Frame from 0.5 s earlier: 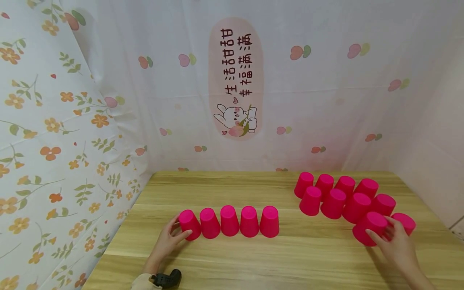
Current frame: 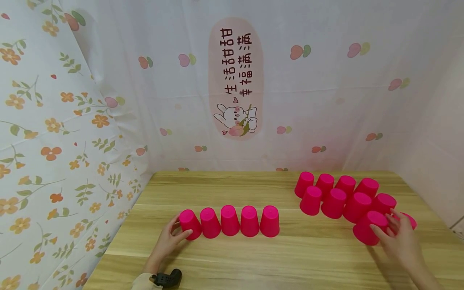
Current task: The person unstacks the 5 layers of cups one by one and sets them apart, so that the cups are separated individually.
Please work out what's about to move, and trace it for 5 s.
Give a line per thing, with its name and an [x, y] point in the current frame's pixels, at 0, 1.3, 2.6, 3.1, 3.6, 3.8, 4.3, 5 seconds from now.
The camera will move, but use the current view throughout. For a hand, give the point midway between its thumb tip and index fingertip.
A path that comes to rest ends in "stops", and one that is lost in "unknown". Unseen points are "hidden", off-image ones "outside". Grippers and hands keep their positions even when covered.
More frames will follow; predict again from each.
pink plastic cup: [270, 222] [269, 221] [310, 220] [338, 218] [340, 222] [341, 221] [342, 221] [343, 217]
right hand: [387, 216] [272, 214] [315, 211] [344, 209] [346, 215] [346, 215] [350, 215] [353, 200]

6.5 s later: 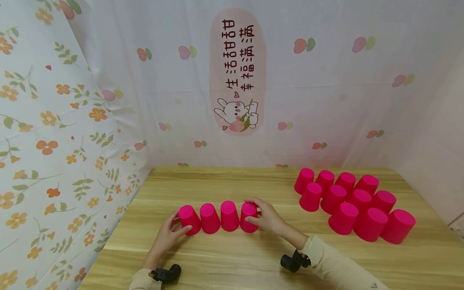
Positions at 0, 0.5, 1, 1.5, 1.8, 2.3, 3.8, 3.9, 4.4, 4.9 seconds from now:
pink plastic cup: [249, 217] [255, 215] [293, 211] [315, 215] [318, 216] [319, 216] [322, 211] stops
right hand: [247, 211] [255, 208] [294, 203] [318, 206] [320, 208] [322, 207] [240, 199] [236, 201] [228, 210] [234, 207]

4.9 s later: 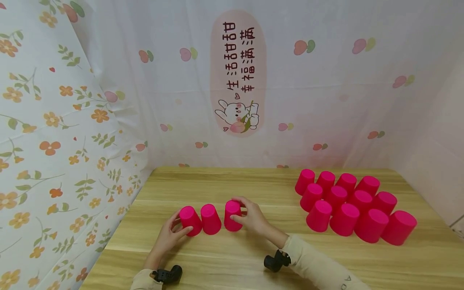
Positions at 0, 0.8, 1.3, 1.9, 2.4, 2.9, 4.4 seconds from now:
pink plastic cup: [233, 216] [274, 183] [285, 182] stops
right hand: [234, 208] [278, 175] [289, 174] [291, 174] [292, 174] [288, 163] [210, 213]

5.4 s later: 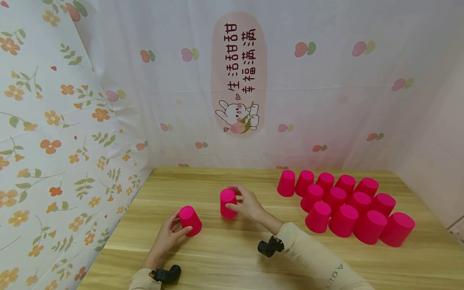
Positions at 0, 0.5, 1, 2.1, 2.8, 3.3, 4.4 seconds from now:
pink plastic cup: [228, 204] [272, 189] [291, 193] [292, 197] [291, 198] [291, 197] [290, 193]
pink plastic cup: [190, 221] [190, 221] [190, 221] [190, 221] [203, 216] [248, 209] [297, 217]
right hand: [229, 197] [275, 182] [295, 185] [295, 190] stops

